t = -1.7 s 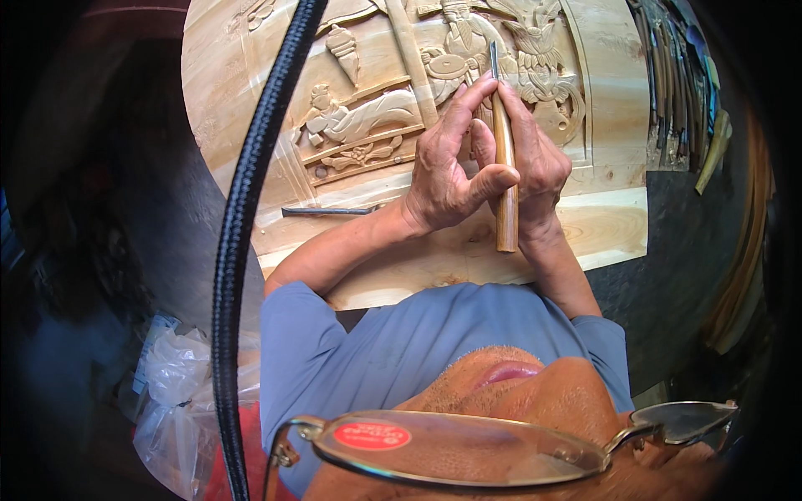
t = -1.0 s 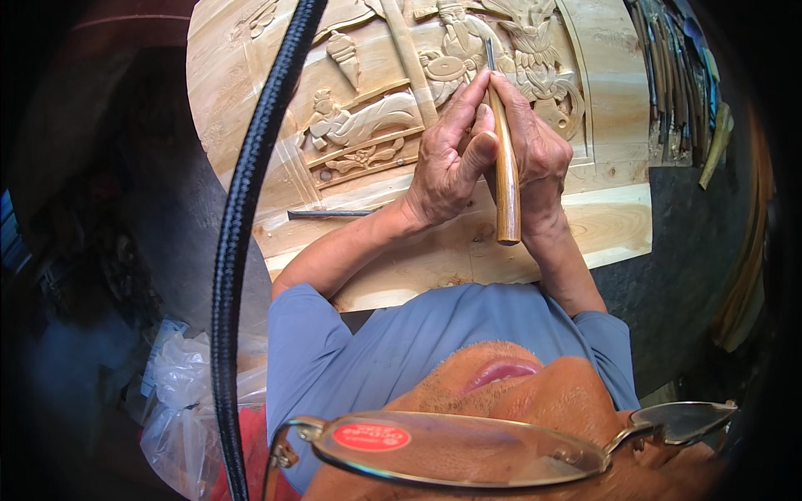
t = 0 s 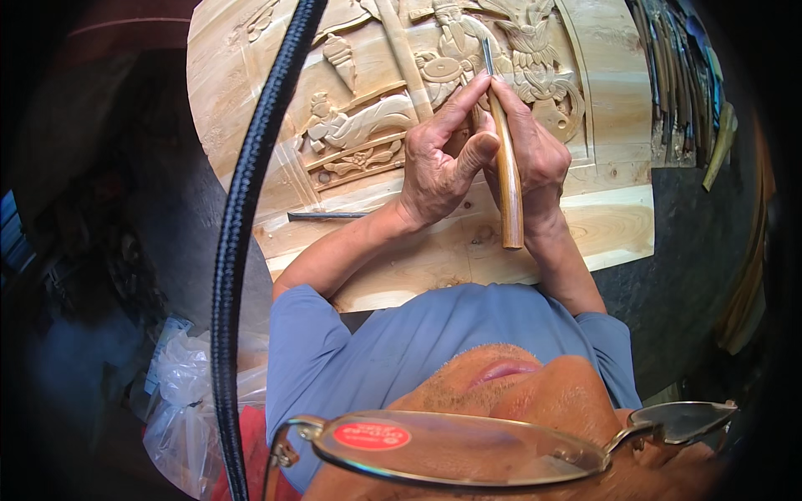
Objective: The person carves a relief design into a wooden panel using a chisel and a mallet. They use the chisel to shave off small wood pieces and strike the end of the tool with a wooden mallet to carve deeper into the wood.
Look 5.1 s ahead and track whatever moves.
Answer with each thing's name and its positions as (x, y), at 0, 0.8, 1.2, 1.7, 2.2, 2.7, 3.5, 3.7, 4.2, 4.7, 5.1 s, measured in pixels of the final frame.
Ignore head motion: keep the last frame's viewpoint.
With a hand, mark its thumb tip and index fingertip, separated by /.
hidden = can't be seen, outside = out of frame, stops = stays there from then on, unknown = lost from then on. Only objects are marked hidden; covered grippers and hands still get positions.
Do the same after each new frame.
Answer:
chisel with long wooden handle: (505, 145) (512, 143) (499, 144) (495, 138) (511, 133) (505, 148) (507, 151) (506, 149) (506, 132) (544, 162) (505, 173)
left hand: (499, 144)/(479, 81) (497, 159)/(474, 79) (487, 136)/(473, 82) (483, 129)/(473, 77) (505, 153)/(478, 77) (504, 162)/(479, 93) (499, 159)/(476, 89) (493, 150)/(476, 84) (499, 144)/(479, 80) (519, 186)/(503, 118) (497, 194)/(474, 127)
right hand: (478, 120)/(498, 80) (476, 118)/(487, 84) (473, 113)/(488, 79) (469, 107)/(484, 73) (489, 107)/(505, 74) (483, 122)/(495, 86) (480, 121)/(492, 84) (477, 114)/(493, 78) (488, 107)/(502, 71) (526, 143)/(537, 104) (490, 158)/(493, 120)

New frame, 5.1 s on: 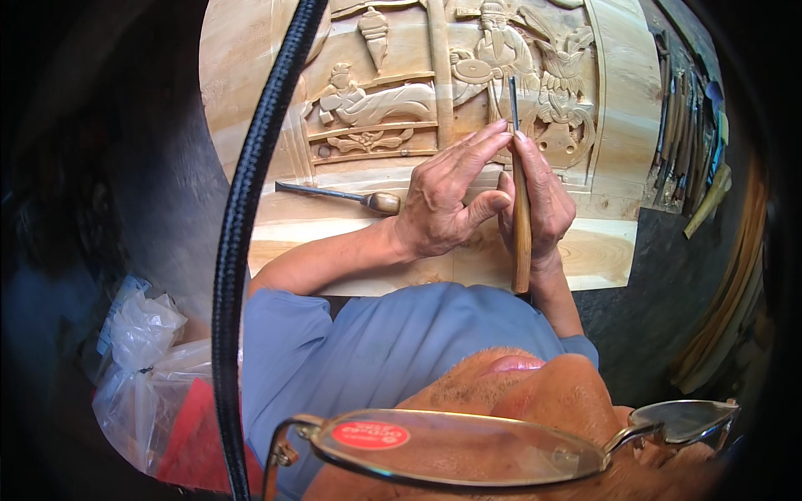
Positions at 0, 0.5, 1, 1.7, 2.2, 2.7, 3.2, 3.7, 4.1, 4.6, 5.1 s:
chisel with long wooden handle: (520, 185) (594, 204) (555, 195) (562, 193) stops
dark steel gouge with short wooden handle: (340, 194) (340, 194) (340, 194) (344, 187) (398, 193) (418, 189) (425, 191) stops
slim all-metal chisel: hidden hidden hidden hidden hidden hidden hidden hidden (653, 151) (687, 143) (668, 144)
left hand: (514, 206)/(504, 135) (494, 229)/(503, 194) (368, 191)/(379, 176) (308, 192)/(315, 177) (364, 198)/(364, 192) (387, 195)/(390, 183) (412, 236)/(407, 226) (345, 141)/(338, 136) (349, 136)/(342, 136) (352, 135)/(346, 135) (340, 136)/(340, 132)
right hand: (509, 168)/(524, 134) (587, 182)/(603, 159) (580, 197)/(583, 169) (580, 192)/(590, 175) (583, 197)/(593, 179) (603, 192)/(614, 176) (656, 176)/(664, 168) (676, 167)/(677, 168) (654, 151)/(658, 155) (699, 161)/(698, 163) (715, 69)/(718, 73)

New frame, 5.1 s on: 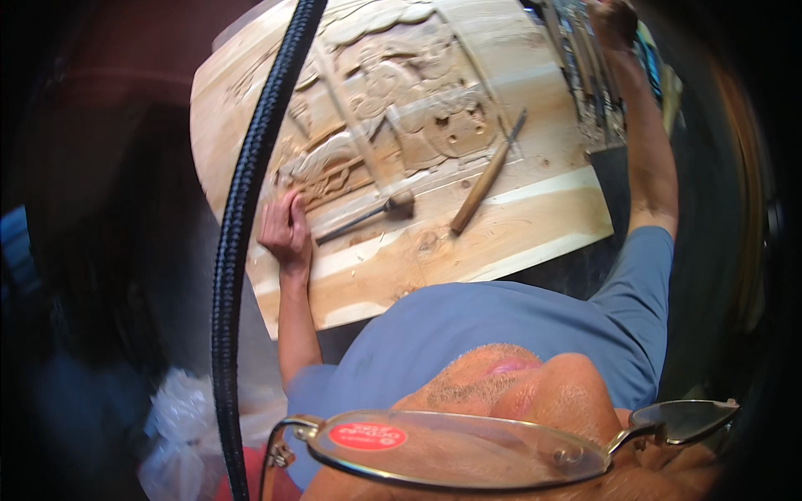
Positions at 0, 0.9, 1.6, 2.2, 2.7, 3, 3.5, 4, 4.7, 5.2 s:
slim all-metal chisel: (566, 78) (452, 122) (308, 112) (359, 66) (357, 75) (370, 66) (374, 61) (351, 71) (375, 73) (374, 72)
club-shaped wooden mallet: (670, 100) (670, 100) (686, 105) (694, 108) (695, 96) (640, 60) outside (412, 8) (399, 54) (402, 37)
left hand: (297, 195)/(296, 192) (364, 186)/(356, 166) (343, 125)/(343, 114) (362, 78)/(367, 67) (362, 85)/(363, 76) (373, 84)/(365, 76) (387, 80)/(378, 76) (366, 78)/(361, 75) (378, 84)/(372, 66) (375, 85)/(370, 75)
right hand: outside (470, 108)/(470, 90) (647, 57)/(658, 55) (674, 113)/(689, 125) (693, 96)/(695, 97) (625, 37)/(633, 25) (440, 4)/outside (426, 6)/outside (435, 18)/outside (421, 14)/outside

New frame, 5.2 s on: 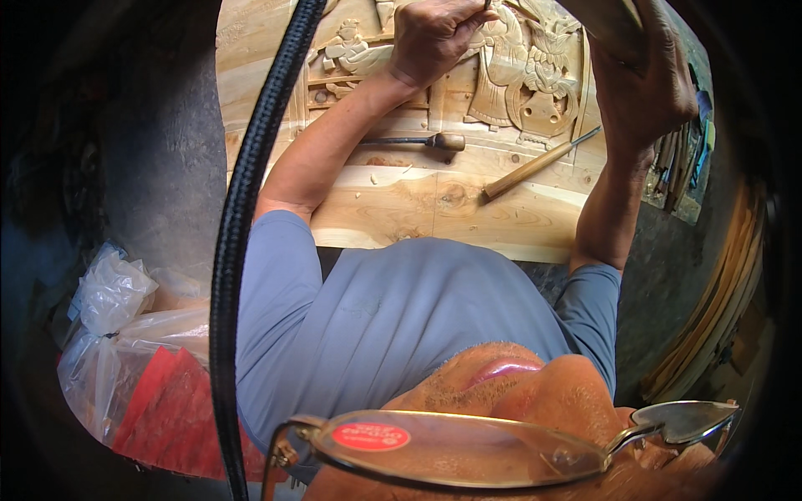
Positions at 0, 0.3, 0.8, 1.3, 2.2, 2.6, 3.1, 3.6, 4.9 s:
slim all-metal chisel: (486, 6) (488, 4) outside (484, 4) (472, 4) (486, 10) (465, 2) (470, 4) (491, 10)
club-shaped wooden mallet: (613, 25) (651, 33) (593, 9) (603, 19) (585, 20) (624, 30) (592, 23) (587, 23) (604, 25)
left hand: (480, 18)/(481, 7) (478, 21)/(481, 3) (476, 22)/(480, 7) (472, 26)/(479, 17) (468, 12)/outside (479, 18)/(482, 7) (459, 7)/outside (461, 13)/outside (486, 14)/outside

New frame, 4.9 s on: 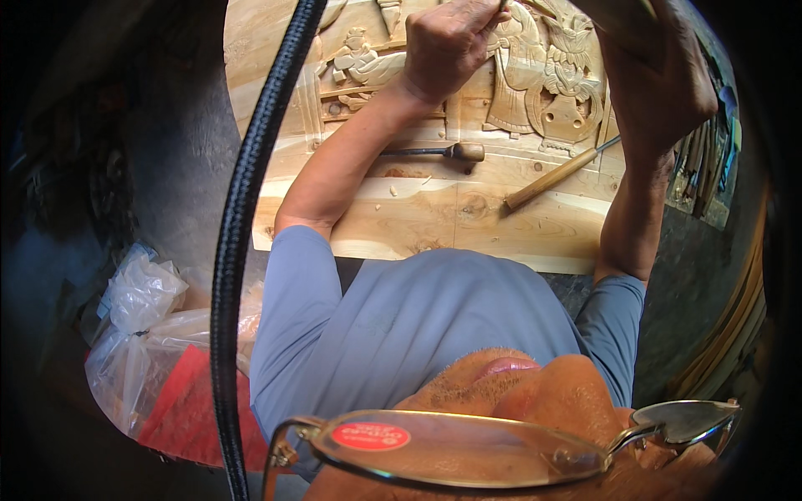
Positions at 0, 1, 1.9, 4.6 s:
left hand: (497, 12)/outside (479, 14)/outside (483, 8)/(491, 1) (482, 16)/(481, 5)

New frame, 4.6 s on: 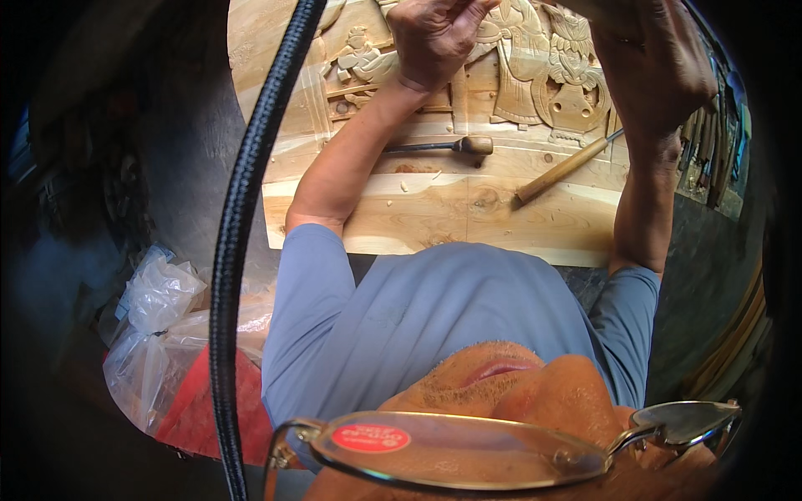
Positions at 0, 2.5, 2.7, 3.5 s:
club-shaped wooden mallet: (610, 15) hidden (668, 60) (671, 62)
left hand: (483, 9)/outside (509, 15)/(514, 9) (510, 12)/(516, 4) (497, 0)/outside

